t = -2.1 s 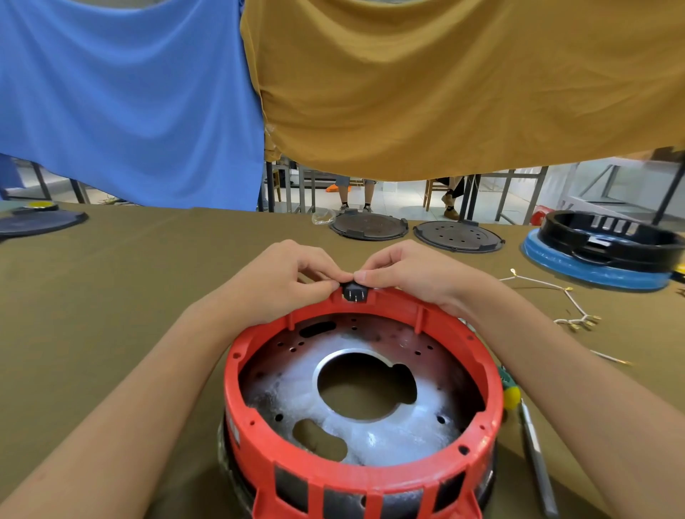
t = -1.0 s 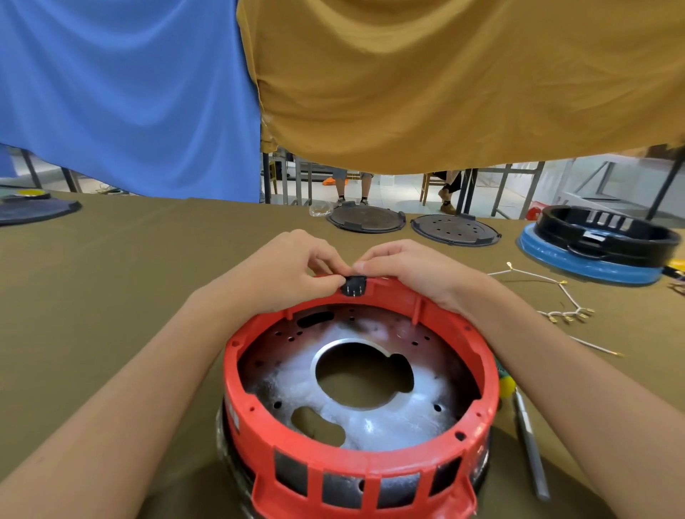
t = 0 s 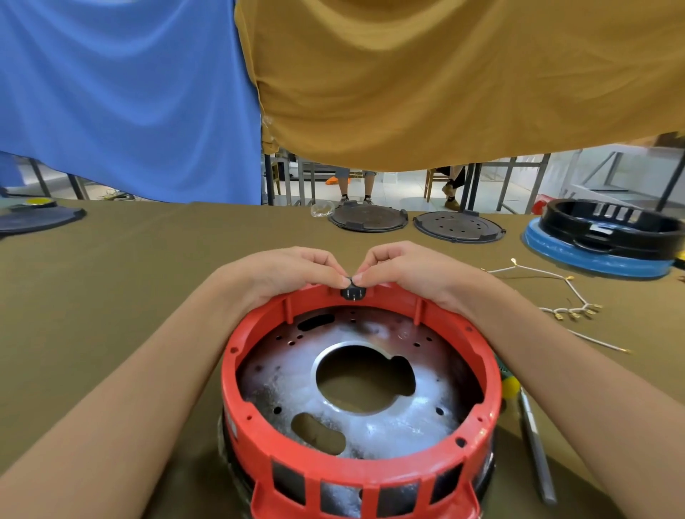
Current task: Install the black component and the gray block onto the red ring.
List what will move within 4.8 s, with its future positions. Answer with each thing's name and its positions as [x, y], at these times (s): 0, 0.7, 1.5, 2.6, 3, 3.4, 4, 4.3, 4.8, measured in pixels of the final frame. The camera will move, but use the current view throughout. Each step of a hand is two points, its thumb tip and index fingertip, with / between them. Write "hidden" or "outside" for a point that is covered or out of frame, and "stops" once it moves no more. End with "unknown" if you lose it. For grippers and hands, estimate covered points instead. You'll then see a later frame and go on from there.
red ring housing with metal plate: [361, 394] [361, 396] [364, 395] [369, 392] [351, 365] [342, 352] [339, 347] stops
black socket component: [353, 291] [352, 294] [349, 286] [340, 280] [311, 272] stops
gray switch block: hidden hidden hidden hidden hidden hidden [495, 302] [457, 262] [448, 280]
left hand: [348, 289]/[348, 288] [348, 288]/[347, 285] [330, 286]/[348, 285] [328, 291]/[350, 288] [304, 277]/[316, 263] [298, 275]/[314, 263] [259, 301]/[281, 271] [263, 299]/[283, 270] [260, 303]/[281, 272]
right hand: [352, 281]/[358, 285] [352, 282]/[362, 284] [343, 272]/[352, 286] [346, 275]/[349, 280] [389, 272]/[390, 264] [423, 271]/[408, 262] [501, 308]/[484, 281] [455, 281]/[449, 245] [437, 312]/[441, 254]

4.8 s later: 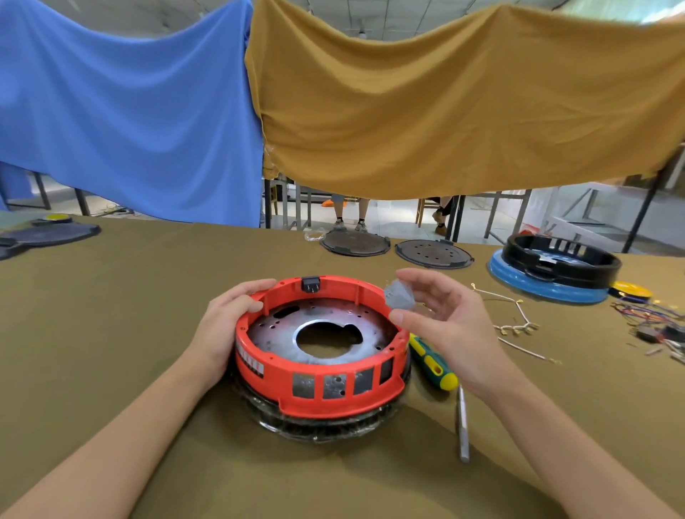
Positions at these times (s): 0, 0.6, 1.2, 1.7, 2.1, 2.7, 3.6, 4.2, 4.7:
red ring housing with metal plate: [321, 347] [304, 327] [304, 327] [308, 330] [297, 327] stops
gray switch block: [399, 295] [387, 326] [387, 328] [381, 339] [377, 341] [353, 348] [362, 333] [363, 327] [369, 334]
left hand: [257, 311]/[276, 287] [248, 301]/[263, 278] [242, 300]/[263, 280] [323, 345]/[288, 355] [324, 346]/[297, 346] [332, 336]/[312, 342] [331, 341]/[314, 343] [339, 340]/[314, 342] [332, 338]/[313, 342]
right hand: [391, 319]/[395, 276] [381, 343]/[371, 310] [389, 317]/[384, 330] [379, 329]/[389, 342] [375, 332]/[378, 332] [369, 349]/[354, 339] [366, 353]/[359, 338] [366, 340]/[360, 304] [378, 339]/[361, 321]

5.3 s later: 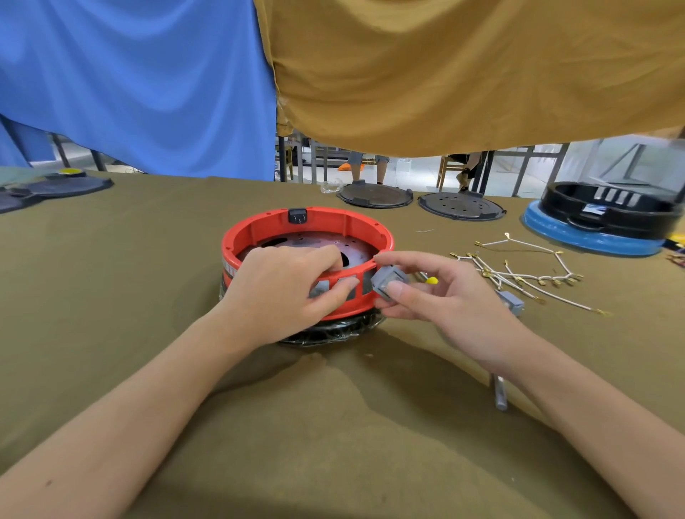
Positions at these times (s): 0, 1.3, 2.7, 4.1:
red ring housing with metal plate: [308, 266] [314, 268] [321, 270] [325, 268]
gray switch block: [389, 281] [373, 289] [367, 298] [365, 294]
left hand: [352, 277]/[331, 282] [372, 298]/[321, 289] [360, 286]/[324, 297] [359, 305]/[325, 297]
right hand: [389, 287]/[374, 262] [380, 299]/[373, 279] [377, 281]/[358, 268] [370, 302]/[364, 272]

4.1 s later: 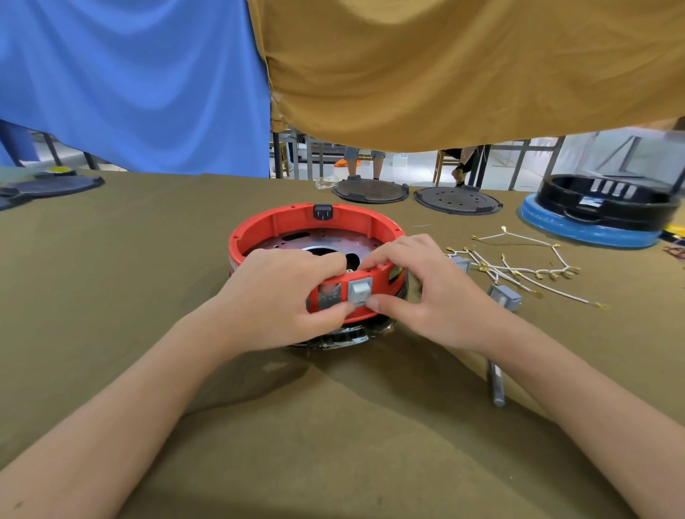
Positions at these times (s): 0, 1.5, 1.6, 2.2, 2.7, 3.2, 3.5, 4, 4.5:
gray switch block: [360, 291] [380, 273] stops
gray switch block: [459, 263] [404, 247] [388, 256] [380, 263] [368, 263] [366, 282] stops
left hand: [353, 302]/[318, 294] [332, 276]/[305, 287] [335, 277]/[303, 287] [336, 276]/[305, 287] [367, 289]/[341, 258] [356, 264]/[333, 267] [355, 271]/[335, 269] [361, 299]/[342, 274] [358, 286]/[345, 275]
right hand: [365, 299]/[358, 268] [406, 257]/[393, 229] [392, 261]/[380, 234] [383, 283]/[377, 245] [377, 275]/[369, 243] [373, 286]/[368, 269] [365, 292]/[358, 271] [371, 298]/[359, 276] [371, 290]/[362, 270]

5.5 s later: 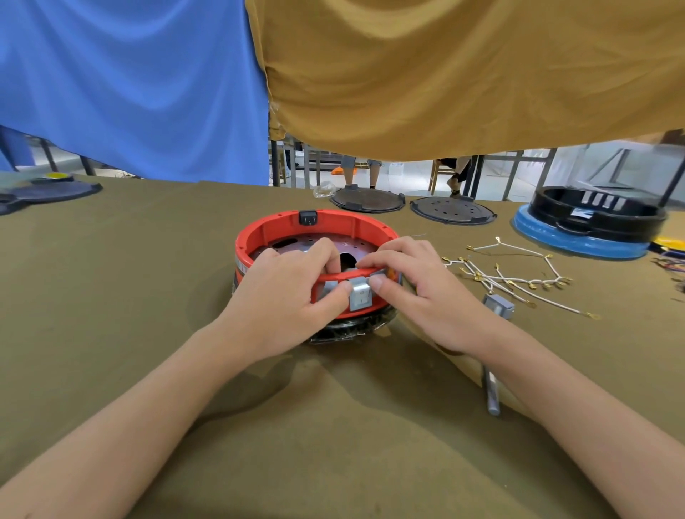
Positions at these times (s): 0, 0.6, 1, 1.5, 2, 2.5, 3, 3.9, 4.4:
gray switch block: [360, 293] [358, 294] [358, 294] [356, 292] [354, 291] [355, 292] [357, 290] [369, 280] [369, 280]
gray switch block: [499, 307] [499, 307] [499, 307] [499, 307] [499, 307] [499, 307] [499, 307] [423, 255] [393, 255]
left hand: [349, 284]/[333, 281] [345, 274]/[332, 281] [346, 284]/[332, 283] [342, 290]/[334, 282] [346, 304]/[332, 282] [343, 288]/[329, 289] [343, 283]/[331, 289] [328, 280]/[336, 272] [331, 281]/[335, 279]
right hand: [371, 275]/[355, 265] [369, 272]/[356, 267] [370, 279]/[353, 266] [371, 284]/[355, 267] [367, 296]/[356, 269] [363, 284]/[355, 265] [367, 279]/[356, 259] [413, 271]/[408, 238] [405, 261]/[380, 241]

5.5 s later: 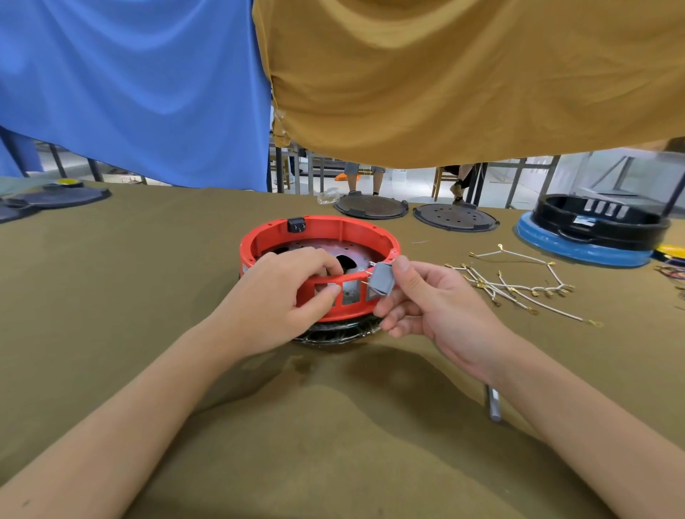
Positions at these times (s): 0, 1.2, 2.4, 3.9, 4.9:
red ring housing with metal plate: [320, 272] [323, 274] [326, 275] [328, 275] [337, 270]
gray switch block: [382, 279] [365, 298] [363, 302] [360, 298] [377, 294]
left hand: [335, 286]/[341, 276] [356, 293]/[351, 283] [350, 289]/[337, 297] [352, 308]/[326, 303] [348, 299]/[347, 284]
right hand: [397, 259]/[375, 285] [375, 291]/[372, 286] [372, 282]/[355, 273] [369, 305]/[359, 274] [455, 249]/[441, 238]

